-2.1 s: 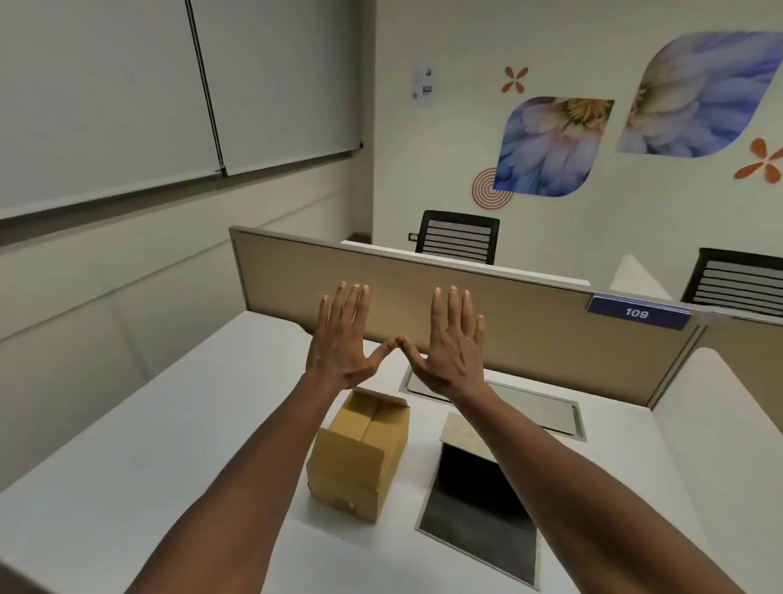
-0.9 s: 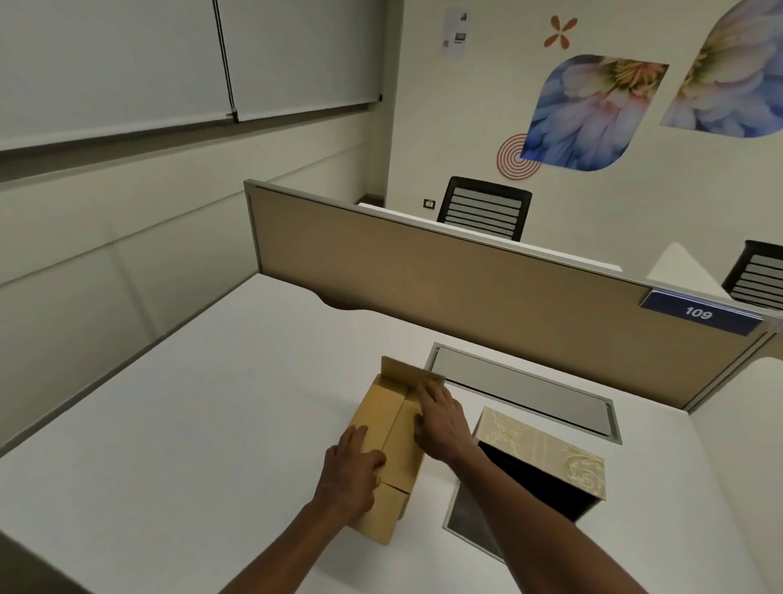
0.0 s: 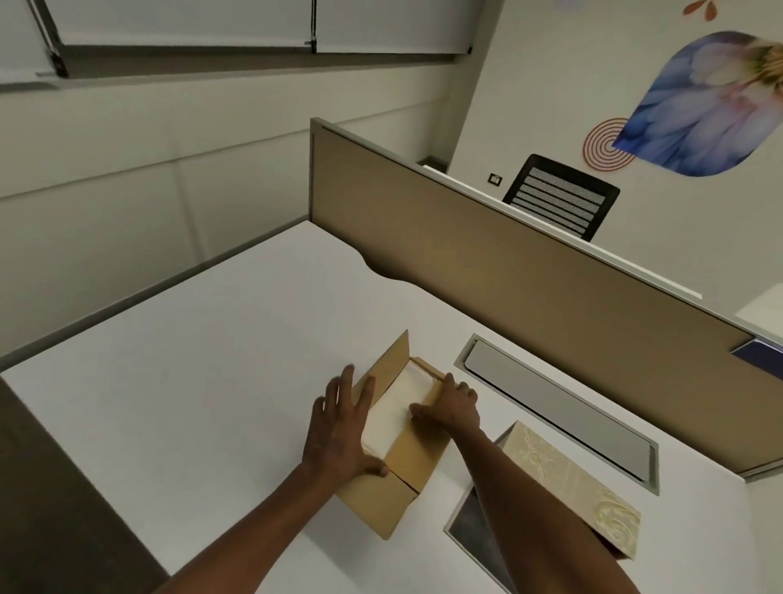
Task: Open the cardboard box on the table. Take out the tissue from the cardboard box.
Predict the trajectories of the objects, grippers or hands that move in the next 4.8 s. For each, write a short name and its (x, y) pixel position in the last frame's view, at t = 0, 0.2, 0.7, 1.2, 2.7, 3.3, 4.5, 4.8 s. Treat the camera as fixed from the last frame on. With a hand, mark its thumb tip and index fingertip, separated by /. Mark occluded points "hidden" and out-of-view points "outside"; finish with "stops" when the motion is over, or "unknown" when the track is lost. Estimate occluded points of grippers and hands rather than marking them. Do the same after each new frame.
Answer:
brown cardboard box: (391, 434) (392, 430) (410, 432) (408, 431) (413, 429) (413, 428) (397, 420) (397, 420)
stack of white tissues: (396, 407) (396, 407) (396, 407) (396, 407) (391, 410) (391, 411) (426, 435) (435, 461)
left hand: (397, 464)/(371, 372) (393, 460)/(357, 370) (386, 467)/(347, 393) (386, 468)/(348, 398) (383, 466)/(348, 398) (386, 464)/(345, 396) (432, 410)/(424, 414) (444, 442)/(433, 418)
right hand: (409, 407)/(450, 376) (418, 396)/(449, 370) (478, 417)/(506, 383) (413, 426)/(425, 415) (389, 401)/(402, 426) (386, 396)/(391, 413) (433, 408)/(430, 413) (446, 421)/(445, 421)

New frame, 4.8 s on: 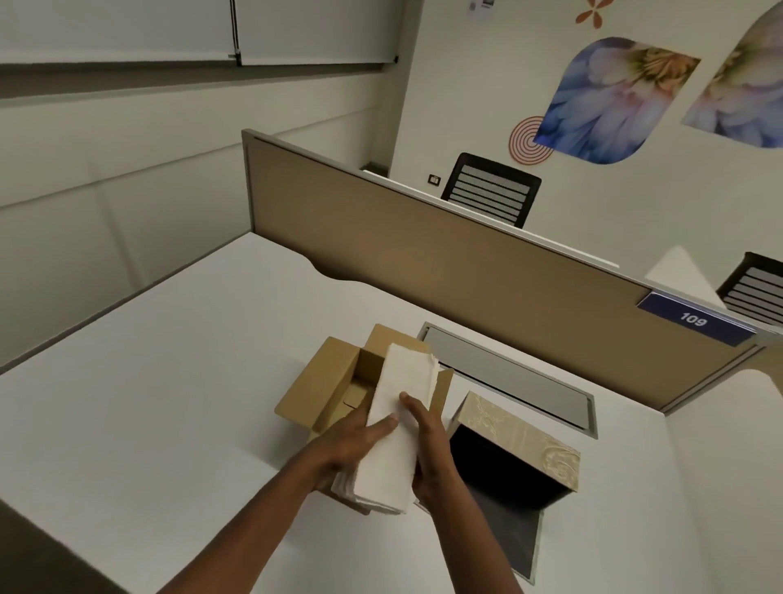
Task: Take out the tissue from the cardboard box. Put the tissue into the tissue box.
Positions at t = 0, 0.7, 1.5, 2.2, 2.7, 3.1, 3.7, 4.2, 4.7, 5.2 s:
stack of white tissues: (391, 429) (461, 554) outside outside (488, 588) (493, 575) (495, 580) (492, 587) (491, 576) (508, 516)
left hand: (400, 413)/(390, 397) (475, 576)/(465, 470) outside/(472, 541) outside/(453, 549) (453, 581)/(439, 516) (465, 554)/(443, 526) (465, 540)/(459, 521) (453, 548)/(446, 530) (446, 526)/(427, 509) (468, 476)/(445, 454)
right hand: (401, 395)/(403, 399) (516, 522)/(506, 487) outside/(529, 571) outside/(512, 585) outside/(541, 584) (538, 593)/(546, 570) outside/(526, 591) outside/(531, 591) (546, 580)/(543, 581) (553, 523)/(551, 520)

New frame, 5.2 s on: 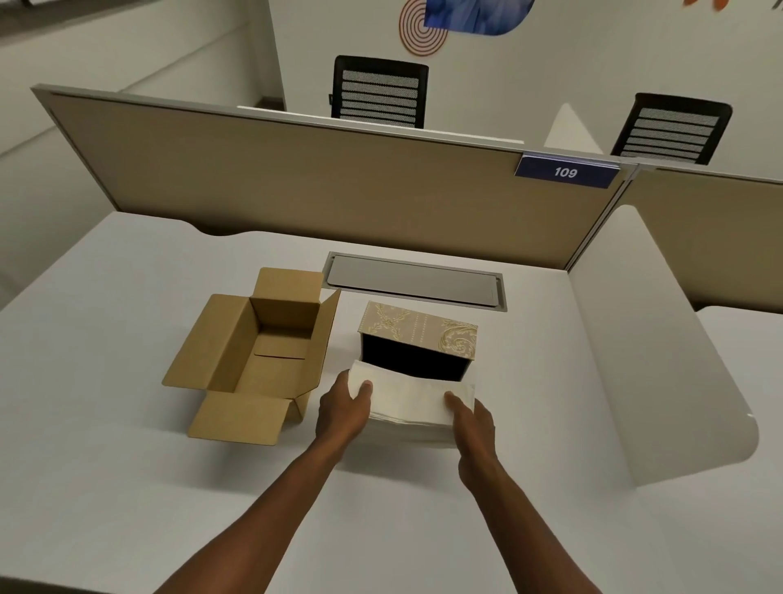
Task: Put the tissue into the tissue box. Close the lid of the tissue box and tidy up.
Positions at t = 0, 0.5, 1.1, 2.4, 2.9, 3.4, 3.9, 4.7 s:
stack of white tissues: (410, 402) (409, 381) (410, 385) (409, 377) (410, 377) (414, 383) (418, 395) (417, 407)
beige patterned tissue box: (416, 352) (416, 352) (416, 352) (416, 352) (416, 352) (416, 364) (418, 373) (417, 387)
left hand: (367, 381)/(349, 368) (374, 361)/(364, 353) (383, 367)/(354, 366) (375, 366)/(358, 361) (380, 372)/(361, 368) (371, 374)/(361, 374) (371, 377)/(365, 382) (375, 384)/(369, 383)
right hand: (450, 394)/(455, 392) (445, 377)/(454, 378) (444, 374)/(455, 385) (440, 379)/(458, 383) (449, 337)/(474, 313) (424, 345)/(438, 321) (411, 367)/(423, 333) (401, 380)/(413, 362)

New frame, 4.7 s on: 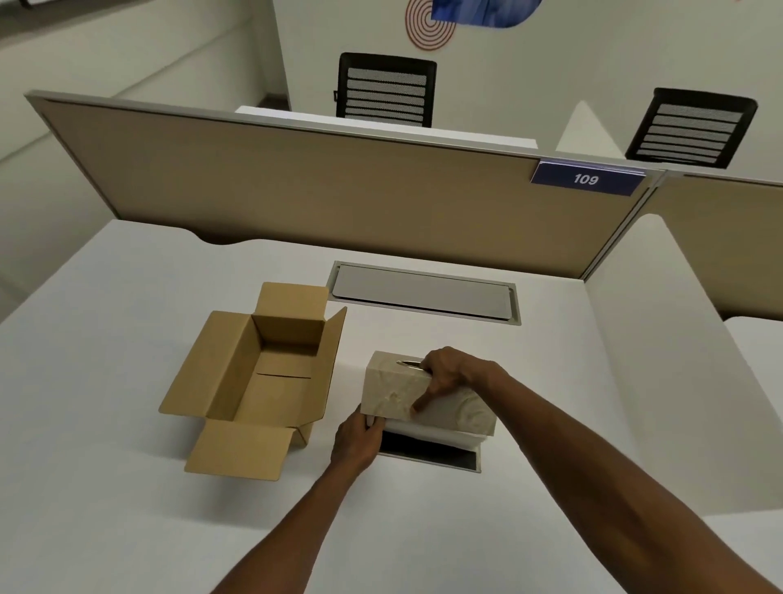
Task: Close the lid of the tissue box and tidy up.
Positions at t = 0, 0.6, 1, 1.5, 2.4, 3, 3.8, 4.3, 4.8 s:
beige patterned tissue box: (427, 403) (427, 411) (425, 411) (424, 411) (424, 416) (430, 416) (440, 419) (460, 427) (461, 429)
left hand: (384, 409)/(378, 406) (391, 421)/(380, 412) (391, 422)/(378, 415) (388, 430)/(374, 423) (375, 415)/(367, 425) (380, 420)/(373, 423) (396, 426)/(374, 394) (416, 438)/(393, 400) (419, 438)/(396, 394)
right hand: (412, 406)/(424, 384) (408, 436)/(423, 397) (410, 435)/(420, 405) (411, 439)/(422, 402) (463, 436)/(493, 416) (470, 437)/(502, 415) (477, 428)/(518, 405) (504, 448)/(529, 430) (514, 445)/(545, 426)

